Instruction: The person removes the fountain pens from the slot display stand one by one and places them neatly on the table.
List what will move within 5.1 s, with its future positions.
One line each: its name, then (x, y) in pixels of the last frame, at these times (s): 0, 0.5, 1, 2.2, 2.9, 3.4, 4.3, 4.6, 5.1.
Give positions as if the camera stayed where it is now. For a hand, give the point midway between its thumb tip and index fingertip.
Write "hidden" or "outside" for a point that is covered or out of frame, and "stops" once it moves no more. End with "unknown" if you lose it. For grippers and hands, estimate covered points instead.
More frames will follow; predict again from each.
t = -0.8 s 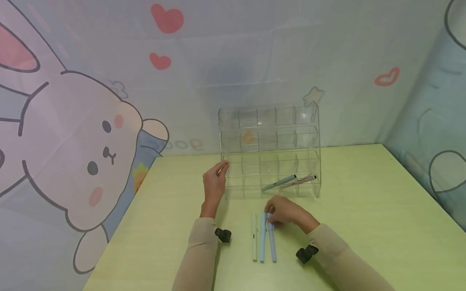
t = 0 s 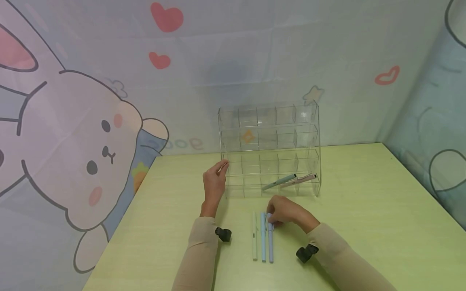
dusty pink fountain pen: (299, 181) (299, 181) (299, 181) (299, 181) (297, 181) (298, 181) (299, 170) (303, 160) (304, 154)
right hand: (265, 215) (268, 201) (280, 183) (298, 169) (293, 177) (293, 178) (298, 161) (304, 151) (308, 145)

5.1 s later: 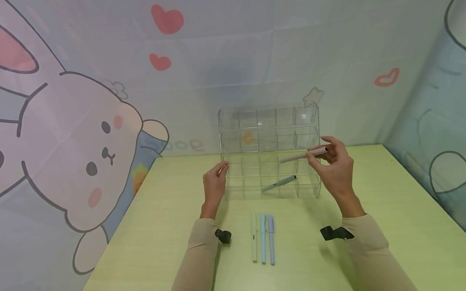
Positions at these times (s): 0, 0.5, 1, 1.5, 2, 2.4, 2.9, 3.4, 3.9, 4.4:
dusty pink fountain pen: (304, 156) (306, 160) (308, 166) (306, 165) (299, 173) (296, 177) (296, 180) (295, 185) (293, 194) (294, 206)
right hand: (308, 146) (306, 149) (302, 149) (298, 150) (292, 156) (290, 159) (289, 161) (287, 165) (283, 174) (282, 184)

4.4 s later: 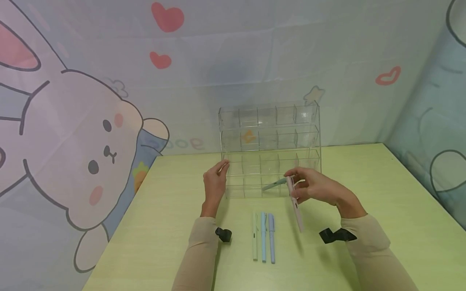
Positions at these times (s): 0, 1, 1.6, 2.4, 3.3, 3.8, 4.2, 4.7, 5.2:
dusty pink fountain pen: (295, 205) (294, 231) (289, 238) (283, 238) stops
right hand: (283, 183) (280, 208) (278, 211) (274, 215) (274, 216) (273, 215) (276, 201) (281, 191) (285, 177)

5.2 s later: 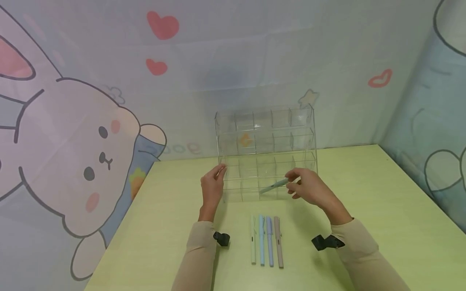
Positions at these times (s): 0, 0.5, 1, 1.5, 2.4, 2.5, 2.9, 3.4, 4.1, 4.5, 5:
teal fountain pen: (277, 184) (277, 184) (277, 184) (277, 184) (277, 185) (277, 185) (277, 185) (277, 184) (277, 184) (278, 181) (281, 173)
right hand: (281, 179) (283, 169) (286, 167) (281, 169) (277, 174) (277, 175) (276, 177) (276, 178) (275, 178) (277, 173) (282, 165)

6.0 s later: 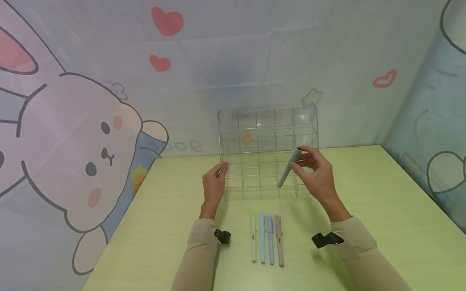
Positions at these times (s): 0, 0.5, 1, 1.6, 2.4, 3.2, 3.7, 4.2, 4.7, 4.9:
teal fountain pen: (289, 167) (293, 167) (292, 171) (293, 175) (294, 191) (293, 210) (294, 219) (292, 228) (289, 234) (289, 237)
right hand: (289, 156) (291, 154) (291, 154) (290, 157) (287, 170) (283, 188) (283, 195) (283, 202) (280, 210) (279, 213)

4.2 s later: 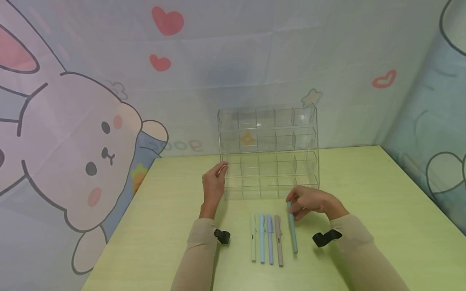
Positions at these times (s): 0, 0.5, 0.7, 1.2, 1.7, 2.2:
teal fountain pen: (292, 228) (288, 234) (288, 237) (287, 239) stops
right hand: (282, 202) (280, 210) (279, 213) stops

